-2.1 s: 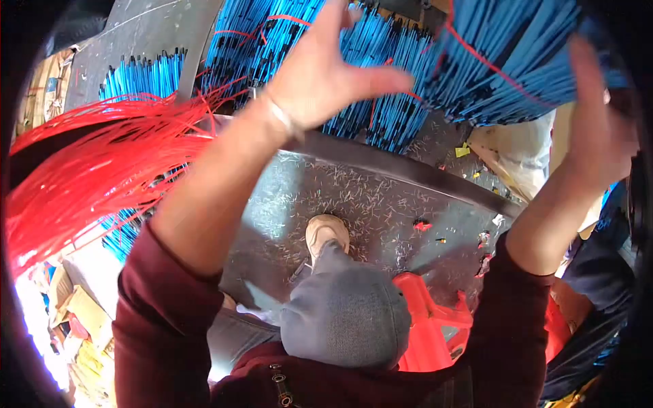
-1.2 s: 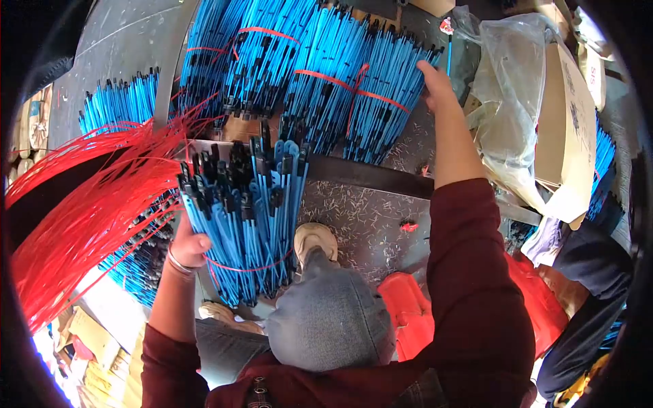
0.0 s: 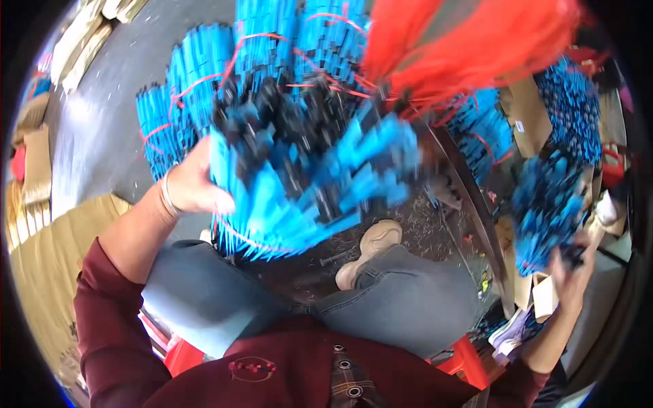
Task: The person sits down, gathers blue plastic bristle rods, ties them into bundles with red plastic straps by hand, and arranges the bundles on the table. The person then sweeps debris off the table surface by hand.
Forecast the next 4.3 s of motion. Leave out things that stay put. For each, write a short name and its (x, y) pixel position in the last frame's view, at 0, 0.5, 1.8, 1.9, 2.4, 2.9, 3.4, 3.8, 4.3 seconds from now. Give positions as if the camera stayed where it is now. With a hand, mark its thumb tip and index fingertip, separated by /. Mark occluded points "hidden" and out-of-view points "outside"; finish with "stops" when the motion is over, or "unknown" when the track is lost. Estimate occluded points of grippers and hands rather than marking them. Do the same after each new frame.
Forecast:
tied bundle of blue rods: (301, 173) (149, 148) hidden hidden hidden hidden hidden hidden (166, 133)
tied bundle of blue rods: (549, 209) (179, 113) hidden hidden hidden hidden hidden hidden (162, 93)
tied bundle of blue rods: (482, 138) (482, 138) (482, 138) (482, 138) (489, 154) (497, 151) (515, 156) hidden hidden
tied bundle of blue rods: (475, 107) (475, 107) (475, 107) (475, 107) (470, 110) (483, 107) (515, 115) (562, 195) (534, 289)
left hand: (234, 209)/(262, 138) (94, 133)/(114, 116) (390, 169)/(393, 161) (455, 175)/(460, 162) (461, 132)/(446, 91) (477, 116)/(464, 100) (525, 120)/(512, 116) (539, 175)/(538, 152) (380, 282)/(414, 158)
right hand: (557, 247)/(573, 234) (218, 99)/(211, 54) (499, 169)/(503, 175) (495, 163)/(498, 170) (477, 159)/(491, 170) (495, 159)/(494, 158) (521, 179)/(513, 170) (516, 237)/(517, 219) (469, 247)/(493, 224)

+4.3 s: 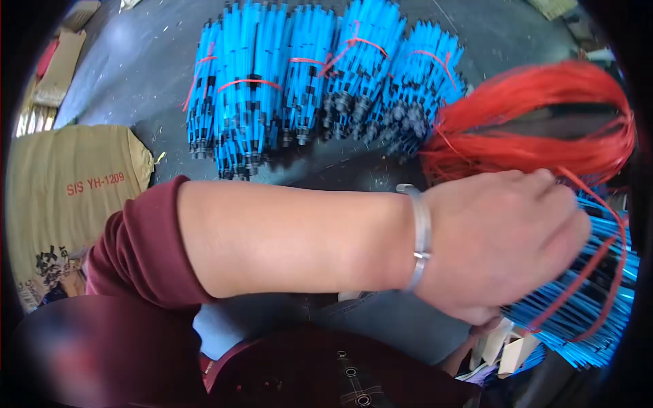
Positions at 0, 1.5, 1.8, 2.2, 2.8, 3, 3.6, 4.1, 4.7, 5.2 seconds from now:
tied bundle of blue rods: hidden (400, 120) (383, 127) (381, 126) (386, 131) (387, 132) (401, 101) (421, 43) hidden hidden
tied bundle of blue rods: (576, 280) (318, 57) stops
tied bundle of blue rods: hidden hidden hidden (492, 166) (491, 170) (504, 194) (545, 252) (474, 295) (423, 28) (387, 35)
left hand: (501, 283)/(560, 222) (394, 179)/(377, 139) (401, 174)/(361, 139) (401, 157)/(366, 122) (402, 155)/(372, 118) (402, 157)/(367, 124) (459, 56)/(418, 51) (423, 59)/(395, 42) (136, 151)/(141, 151) (164, 269)/(167, 222)
right hand: (487, 290)/(505, 277) (485, 138)/(482, 142) (479, 120)/(475, 123) (492, 169)/(491, 164) (496, 174)/(496, 172) (511, 195)/(513, 189) (551, 281)/(561, 262) (497, 322)/(510, 297) outside (424, 220)/(431, 197)

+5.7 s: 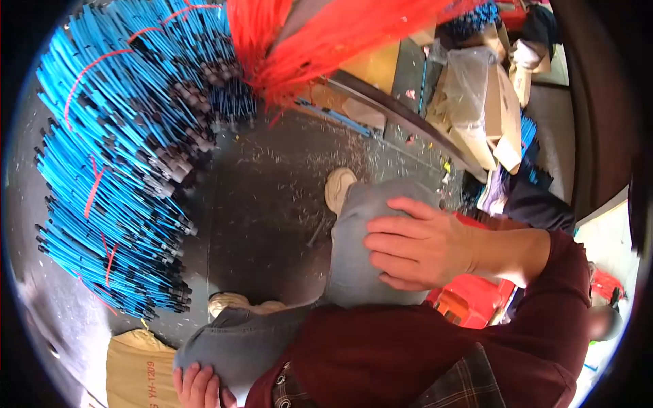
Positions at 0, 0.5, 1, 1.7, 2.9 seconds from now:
small clear plastic bag: (363, 112) (363, 112) (363, 112) (375, 92) (365, 99)
left hand: (220, 387)/(213, 376) (247, 352)/(232, 328) (391, 73)/(389, 64) (362, 51)/(364, 41) (364, 63)/(363, 50)
right hand: (391, 268)/(384, 254) (366, 162)/(362, 154) (434, 135)/(429, 131) (377, 100)/(373, 95) (367, 104)/(360, 98)

